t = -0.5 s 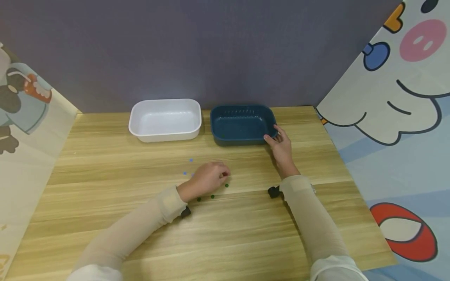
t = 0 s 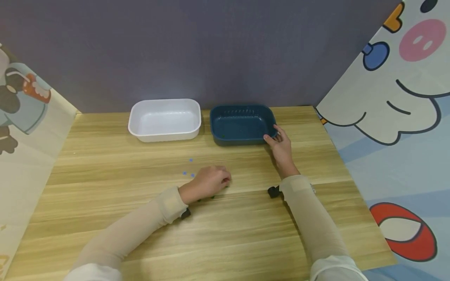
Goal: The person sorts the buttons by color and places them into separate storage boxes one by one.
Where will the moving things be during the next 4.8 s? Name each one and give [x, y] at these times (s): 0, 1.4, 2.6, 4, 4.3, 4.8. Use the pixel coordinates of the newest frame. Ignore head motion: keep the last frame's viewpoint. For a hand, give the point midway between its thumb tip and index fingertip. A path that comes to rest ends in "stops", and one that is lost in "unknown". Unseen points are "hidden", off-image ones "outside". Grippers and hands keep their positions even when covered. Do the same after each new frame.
small green button: [227, 185] [226, 184] [228, 175] [228, 145] [228, 142] hidden
left hand: [231, 184] [230, 187] [229, 175] [229, 144] [229, 141] [229, 139]

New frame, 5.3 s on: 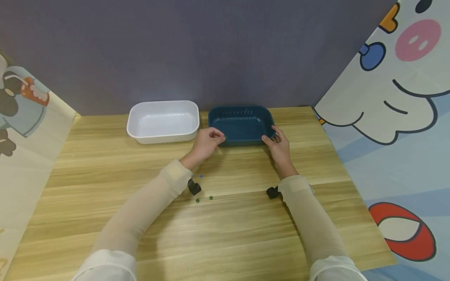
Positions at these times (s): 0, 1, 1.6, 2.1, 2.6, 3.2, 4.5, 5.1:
left hand: [226, 137] [226, 136] [225, 136] [227, 137] [227, 137] [225, 135] [223, 141] [220, 145]

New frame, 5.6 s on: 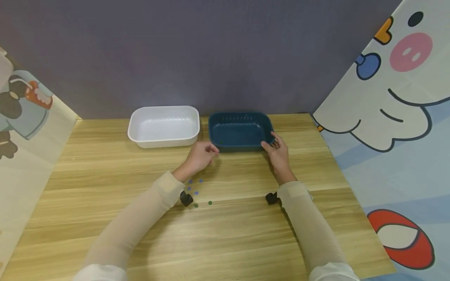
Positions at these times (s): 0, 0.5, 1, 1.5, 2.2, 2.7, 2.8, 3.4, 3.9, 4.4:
left hand: [220, 153] [219, 162] [217, 174] [213, 191] [210, 203] [210, 203] [211, 204] [211, 204] [211, 204] [213, 192]

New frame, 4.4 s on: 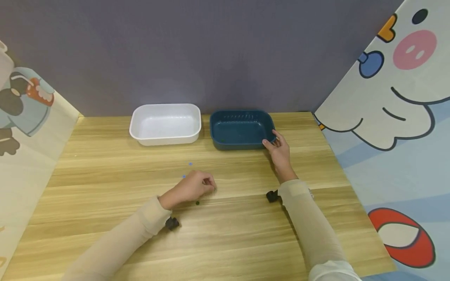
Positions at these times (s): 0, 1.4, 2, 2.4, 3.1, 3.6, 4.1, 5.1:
small green button: hidden [221, 158] [222, 148] hidden hidden hidden hidden hidden
left hand: [215, 190] [222, 158] [223, 147] [223, 138] [220, 137] [216, 141] [217, 153] [203, 196]

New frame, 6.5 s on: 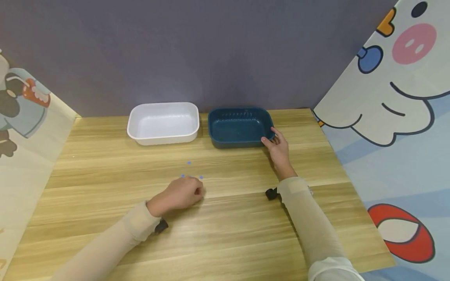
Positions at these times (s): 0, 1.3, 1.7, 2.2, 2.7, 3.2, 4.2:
small green button: hidden [207, 170] [209, 167] [212, 160] [214, 153] [216, 147] hidden
left hand: [200, 199] [206, 172] [208, 168] [212, 162] [214, 154] [216, 147] [219, 133]

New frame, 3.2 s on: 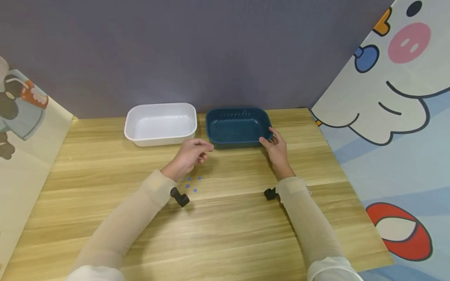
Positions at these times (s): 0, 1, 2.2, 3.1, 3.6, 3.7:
left hand: [213, 147] [217, 133] [215, 139] [212, 135] stops

